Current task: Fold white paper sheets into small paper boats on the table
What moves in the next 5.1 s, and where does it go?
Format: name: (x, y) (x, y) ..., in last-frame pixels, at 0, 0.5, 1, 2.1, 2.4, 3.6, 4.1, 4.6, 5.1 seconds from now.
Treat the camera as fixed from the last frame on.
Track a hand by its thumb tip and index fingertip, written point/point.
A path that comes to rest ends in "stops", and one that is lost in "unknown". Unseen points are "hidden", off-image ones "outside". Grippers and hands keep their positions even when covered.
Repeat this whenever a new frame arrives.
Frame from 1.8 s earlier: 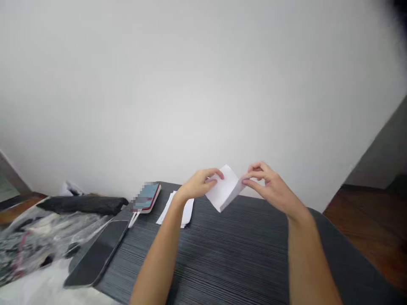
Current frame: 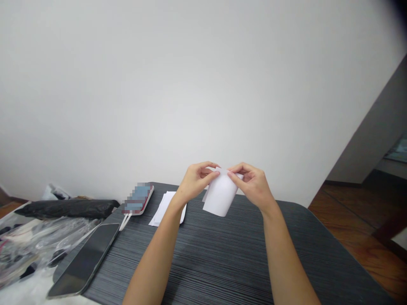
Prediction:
white folded paper sheet: (222, 192) (223, 193) (219, 188) (219, 182) (213, 177) (220, 190) (227, 192) (234, 179) (234, 182)
left hand: (221, 173)/(221, 171) (221, 173)/(220, 177) (217, 169)/(217, 173) (211, 165)/(211, 168) (203, 160)/(203, 162) (209, 175)/(208, 179) (224, 180)/(228, 183) (222, 170)/(221, 167) (219, 172)/(222, 174)
right hand: (229, 174)/(229, 175) (228, 174)/(230, 176) (231, 172)/(228, 174) (226, 171)/(223, 178) (222, 179)/(219, 182) (237, 182)/(231, 187) (234, 177)/(231, 175) (235, 177)/(230, 173) (242, 180)/(235, 177)

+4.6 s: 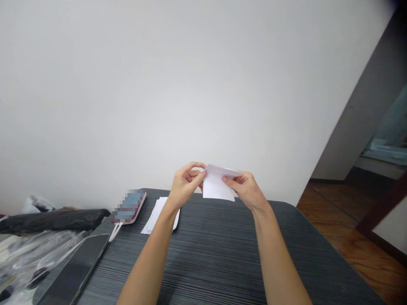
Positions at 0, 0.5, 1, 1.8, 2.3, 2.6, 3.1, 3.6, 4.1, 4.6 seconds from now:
white folded paper sheet: (220, 182) (220, 184) (219, 185) (219, 186) (221, 189) (222, 187) (220, 190) (228, 188) (226, 193) (223, 191)
left hand: (208, 174)/(208, 170) (205, 175)/(209, 177) (208, 174)/(211, 178) (209, 175)/(210, 182) (211, 176)/(211, 184) (213, 177)/(213, 186) (213, 178)/(209, 191) (214, 190)/(221, 177) (215, 197)/(220, 192) (215, 187)/(215, 189)
right hand: (221, 179)/(217, 176) (228, 182)/(221, 180) (228, 182)/(220, 182) (228, 183)/(221, 184) (223, 178)/(219, 182) (221, 177)/(219, 180) (224, 178)/(220, 186) (230, 176)/(226, 181) (227, 179)/(223, 184) (225, 179)/(218, 180)

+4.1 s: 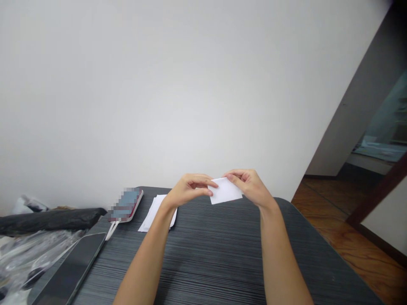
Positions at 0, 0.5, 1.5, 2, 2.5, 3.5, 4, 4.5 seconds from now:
white folded paper sheet: (225, 190) (221, 188) (221, 179) stops
left hand: (214, 194)/(219, 189) (214, 184)/(214, 186) (211, 174)/(213, 174) (212, 177)/(214, 172) (207, 175)/(213, 170) (210, 179)/(215, 174) (212, 176)/(215, 181) (211, 183)/(219, 175)
right hand: (226, 177)/(221, 182) (224, 177)/(216, 177) (223, 173)/(230, 177) (224, 171)/(229, 176) (224, 173)/(230, 178) (223, 170)/(222, 173) stops

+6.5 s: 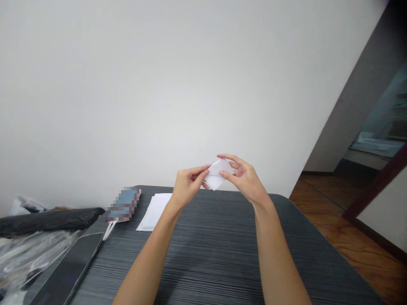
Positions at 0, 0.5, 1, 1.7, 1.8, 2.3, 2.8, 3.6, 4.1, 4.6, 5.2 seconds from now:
white folded paper sheet: (218, 174) (221, 175) (221, 176) (221, 177) (219, 178) (219, 182) (218, 180) (223, 186) (223, 188) (223, 185) (219, 179)
left hand: (210, 172)/(213, 166) (215, 174)/(216, 164) (214, 174)/(217, 165) (212, 174)/(216, 163) (209, 173)/(214, 163) (209, 194)/(217, 180) (207, 179)/(207, 188) (210, 178)/(212, 179) (215, 182)/(219, 184) (214, 181)/(217, 183) (200, 176)/(210, 171)
right hand: (221, 172)/(217, 156) (223, 166)/(221, 164) (221, 168)/(224, 169) (219, 177)/(222, 152) (220, 178)/(221, 153) (220, 180)/(215, 172) (217, 183)/(213, 187) (224, 183)/(217, 184) (224, 185)/(218, 187) (218, 180)/(215, 181) (222, 172)/(215, 172)

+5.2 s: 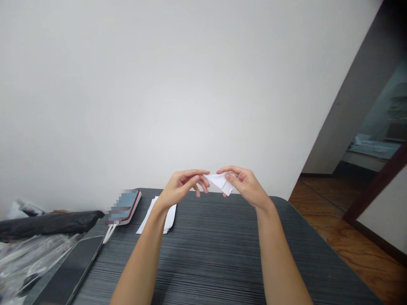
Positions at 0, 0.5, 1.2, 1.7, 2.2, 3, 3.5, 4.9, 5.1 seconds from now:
white folded paper sheet: (221, 182) (217, 183) (208, 211) (213, 235) (217, 233) stops
left hand: (203, 179)/(212, 174) (206, 179)/(209, 178) (211, 194)/(209, 198) (212, 229)/(216, 229) (217, 242)/(219, 234) (217, 241)/(217, 236) (211, 231)/(209, 236) (207, 228)/(211, 224) (209, 229)/(211, 225)
right hand: (224, 175)/(216, 175) (219, 176)/(216, 175) (214, 199)/(210, 197) (215, 226)/(215, 228) (220, 235)/(216, 235) (219, 236)/(215, 238) (221, 230)/(222, 233) (223, 232)/(224, 230) (221, 232)/(221, 224)

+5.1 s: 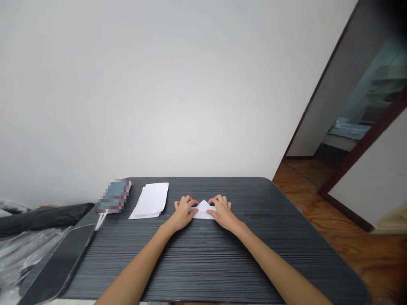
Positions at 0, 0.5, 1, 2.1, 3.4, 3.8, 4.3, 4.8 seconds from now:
white folded paper sheet: (204, 210) (203, 208) (205, 207) (204, 205) (208, 199) (204, 200) stops
left hand: (197, 209)/(199, 205) (198, 209)/(199, 211) (199, 209)/(199, 211) (190, 208)/(198, 207) (195, 200)/(197, 199) stops
right hand: (208, 211)/(208, 205) (212, 208)/(211, 211) (211, 208)/(210, 210) (213, 203)/(209, 199) (211, 200)/(211, 201) (209, 202)/(208, 203) (216, 204)/(212, 189) (217, 200)/(215, 199)

